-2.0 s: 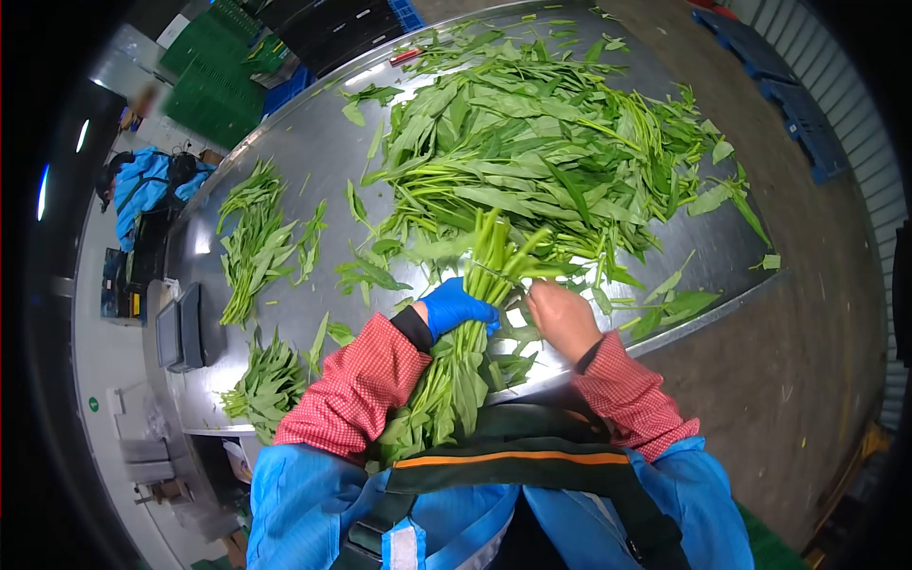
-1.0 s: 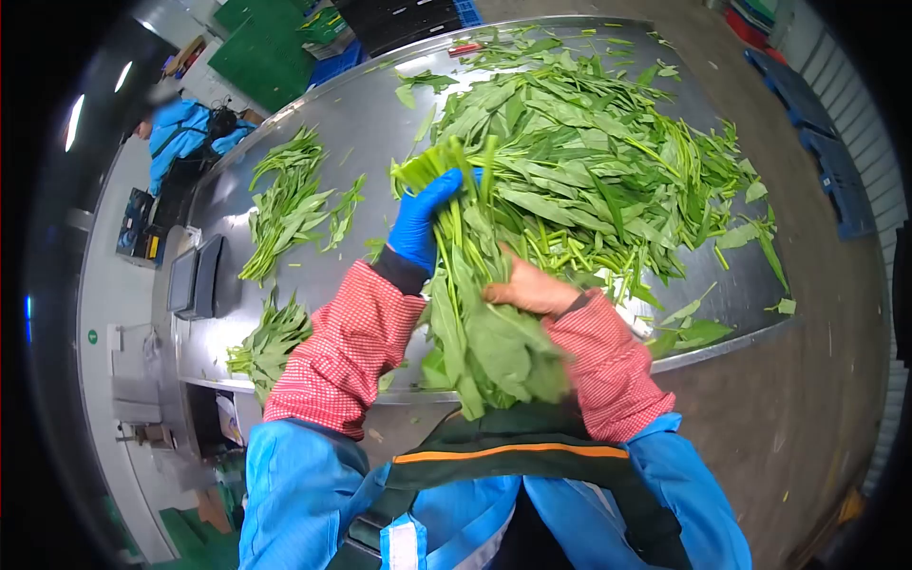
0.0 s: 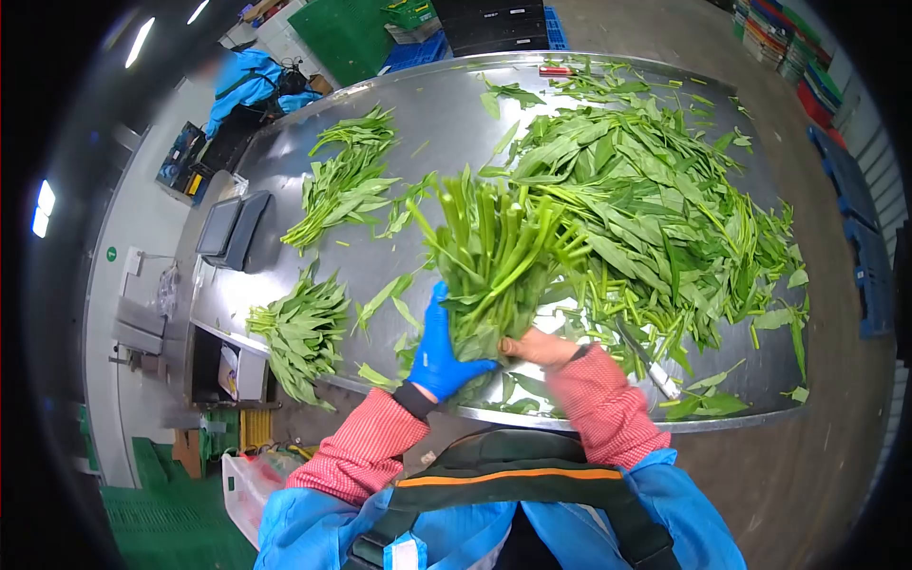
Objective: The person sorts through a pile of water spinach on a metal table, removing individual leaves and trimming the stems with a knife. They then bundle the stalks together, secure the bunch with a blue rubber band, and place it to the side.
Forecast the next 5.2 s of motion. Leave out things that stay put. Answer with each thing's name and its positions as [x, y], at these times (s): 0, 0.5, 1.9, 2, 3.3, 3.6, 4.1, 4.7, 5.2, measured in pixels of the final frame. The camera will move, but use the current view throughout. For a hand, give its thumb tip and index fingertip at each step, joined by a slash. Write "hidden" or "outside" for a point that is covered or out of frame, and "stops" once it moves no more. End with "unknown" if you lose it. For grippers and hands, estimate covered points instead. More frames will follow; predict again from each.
bunch of water spinach: [487, 285] [448, 300] [432, 310] [435, 314] [429, 326] [447, 324] [453, 323] [418, 317] [426, 317]
left hand: [489, 358]/[442, 290] [416, 328]/[415, 278] [412, 346]/[402, 304] [413, 347]/[406, 305] [389, 354]/[392, 321] [408, 350]/[409, 315] [420, 359]/[418, 316] [403, 365]/[402, 333] [416, 369]/[417, 333]
right hand: [495, 349]/[477, 320] [499, 379]/[500, 364] [524, 305]/[519, 289] [504, 321]/[498, 309] [615, 246]/[611, 241] [518, 304]/[508, 276] [510, 292]/[512, 228] [524, 300]/[512, 280] [489, 306]/[491, 269]

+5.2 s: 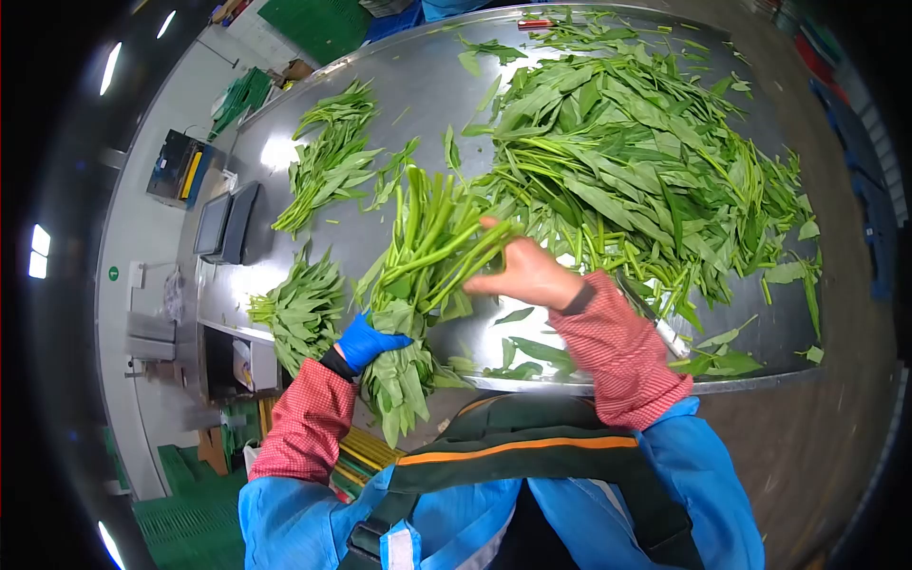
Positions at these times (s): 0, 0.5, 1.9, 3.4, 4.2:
bunch of water spinach: [413, 288] [415, 291] [394, 318] [421, 295] [420, 313]
left hand: [407, 342]/[406, 305] [410, 343]/[402, 301] [384, 391]/[401, 335] [370, 325]/[387, 275] [385, 310]/[414, 274]
right hand: [472, 271]/[472, 231] [479, 257]/[484, 223] [450, 288]/[444, 265] [498, 247]/[506, 243] [460, 285]/[470, 271]

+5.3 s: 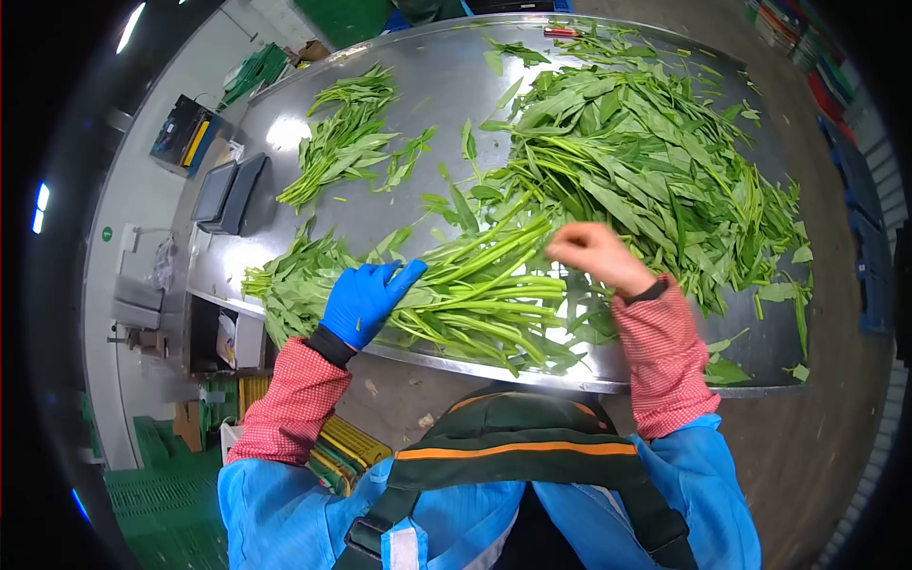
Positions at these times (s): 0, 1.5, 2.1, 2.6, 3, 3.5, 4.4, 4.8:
bunch of water spinach: [439, 292] [428, 278] [415, 288] [386, 298] [402, 304] [449, 303] [422, 259] [457, 279]
left hand: [382, 292]/[417, 262] [419, 316]/[407, 260] [408, 332]/[415, 307] [366, 329]/[392, 311] [374, 340]/[405, 323] [427, 361]/[437, 315] [412, 304]/[394, 248] [428, 315]/[431, 255]
right hand: [550, 252]/[549, 251] [580, 196]/[570, 196] [620, 191]/[611, 194] [584, 237]/[581, 251] [550, 223]/[551, 243] [492, 237]/[489, 233] [554, 240]/[559, 213] [522, 230]/[523, 228]

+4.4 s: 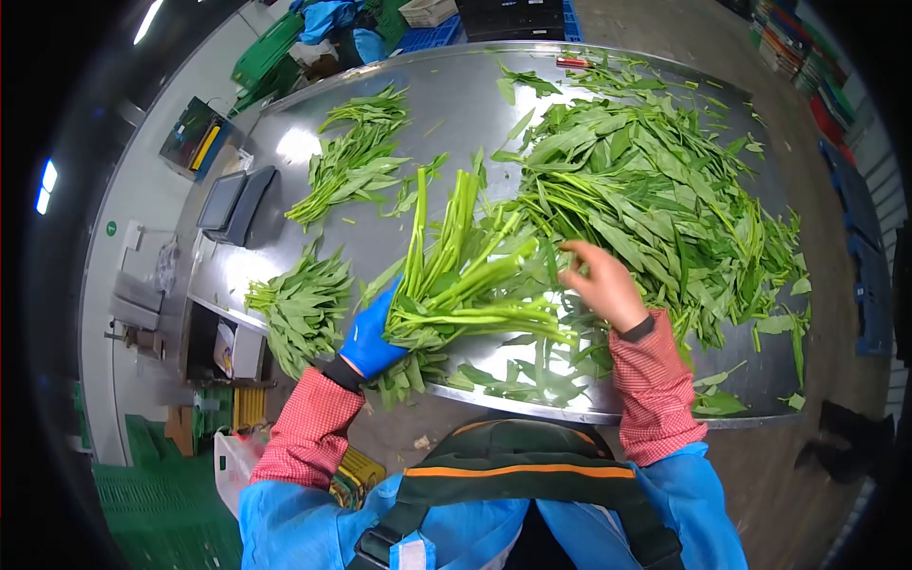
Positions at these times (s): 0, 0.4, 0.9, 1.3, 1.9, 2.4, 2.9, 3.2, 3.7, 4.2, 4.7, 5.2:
bunch of water spinach: [435, 292] [469, 314] [420, 304] [411, 311] [418, 332] [411, 333] [484, 321] [523, 330] [513, 331] [491, 296] [456, 302] [436, 232]
left hand: [423, 335]/[407, 279] [438, 347]/[444, 290] [416, 347]/[419, 314] [405, 351]/[426, 320] [394, 376]/[425, 355] [389, 371]/[413, 347] [469, 377]/[479, 325] [489, 378]/[500, 308] [436, 329]/[447, 259] [521, 307]/[467, 241] [488, 296]/[480, 261] [375, 311]/[412, 315]
right hand: [564, 279]/[570, 252] [535, 270]/[535, 267] [560, 297]/[553, 296] [533, 331]/[516, 311] [518, 285]/[506, 291] [581, 245]/[573, 251] [539, 263]/[498, 277] [600, 235]/[542, 230] [600, 239]/[544, 240] [559, 214]/[491, 225] [415, 286]/[424, 220] [378, 335]/[352, 333]

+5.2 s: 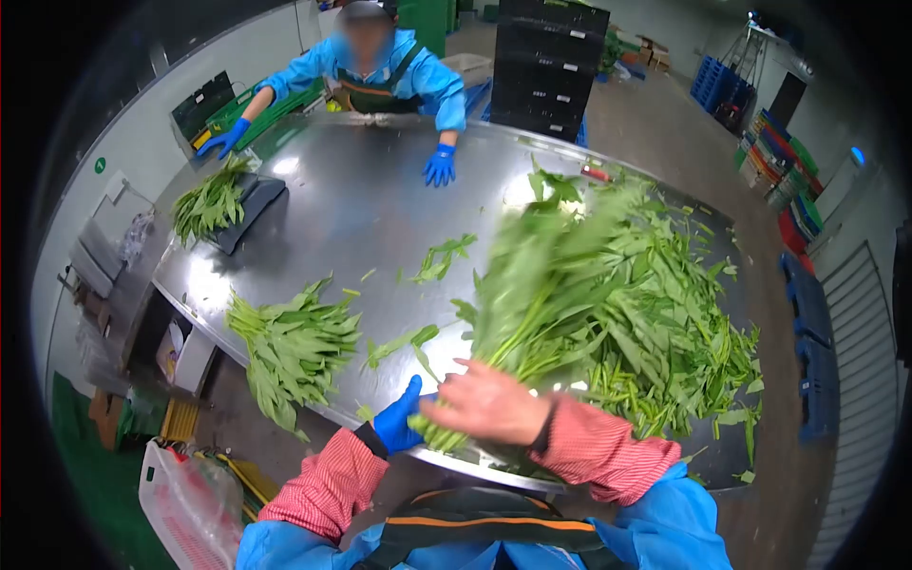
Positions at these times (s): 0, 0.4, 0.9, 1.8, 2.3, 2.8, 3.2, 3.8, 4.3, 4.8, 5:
bunch of water spinach: [516, 321] [461, 389] [481, 395] [485, 408] [452, 395] [433, 397] [427, 394] [453, 395] stops
left hand: [423, 380]/[455, 390] [419, 416]/[457, 431] [459, 450]/[479, 452] [470, 465]/[472, 453] [420, 442]/[431, 439] [408, 455]/[422, 442] [408, 449]/[422, 443] [440, 458]/[444, 464] [436, 455]/[443, 460] [442, 465]/[453, 461] [441, 466]/[452, 462]
right hand: [456, 408]/[432, 403] [473, 458]/[461, 435] [522, 447]/[502, 448] [490, 467]/[489, 467] [526, 466]/[550, 455] [442, 450]/[450, 444] [430, 449]/[440, 446] [395, 488]/[399, 485] [469, 468]/[482, 466] [448, 458]/[453, 469] [441, 467]/[451, 472]

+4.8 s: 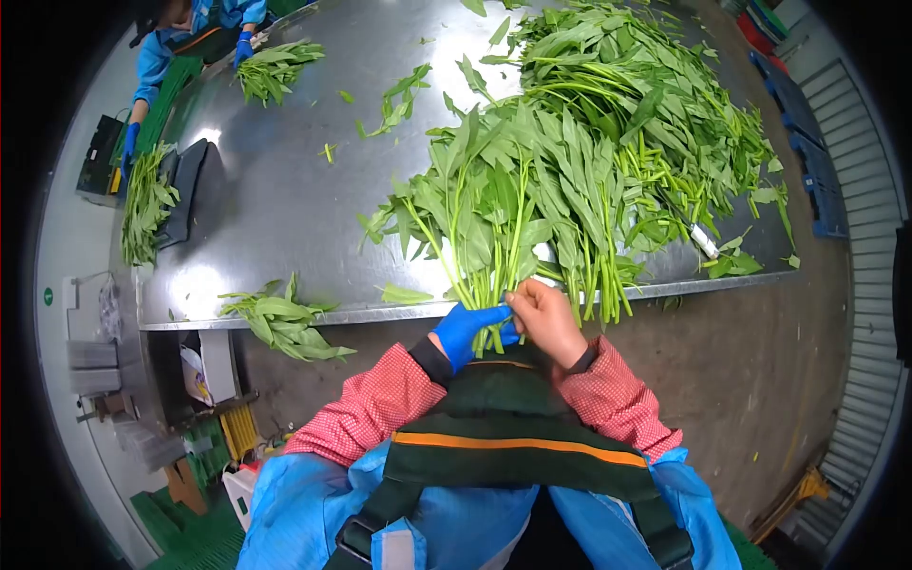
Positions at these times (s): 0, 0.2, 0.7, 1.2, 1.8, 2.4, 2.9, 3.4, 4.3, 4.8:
bunch of water spinach: [477, 228] [479, 226] [486, 224] [498, 220] [504, 211] [502, 221] [497, 224] [487, 220] [499, 219] [521, 225]
left hand: [504, 309]/[513, 300] [502, 312]/[512, 303] [527, 298]/[526, 303] [530, 295]/[539, 295] [525, 294]/[537, 299] [532, 310]/[539, 304] [516, 295]/[532, 288] [510, 294]/[520, 286] [528, 302]/[540, 291] [550, 309]/[559, 294]
right hand: [507, 297]/[518, 308] [505, 310]/[519, 312] [582, 285]/[597, 286] [549, 287]/[555, 296] [511, 355]/[523, 348] [574, 301]/[579, 292] [590, 279]/[603, 262] [587, 302]/[607, 303] [624, 268]/[617, 273] [568, 283]/[570, 293]

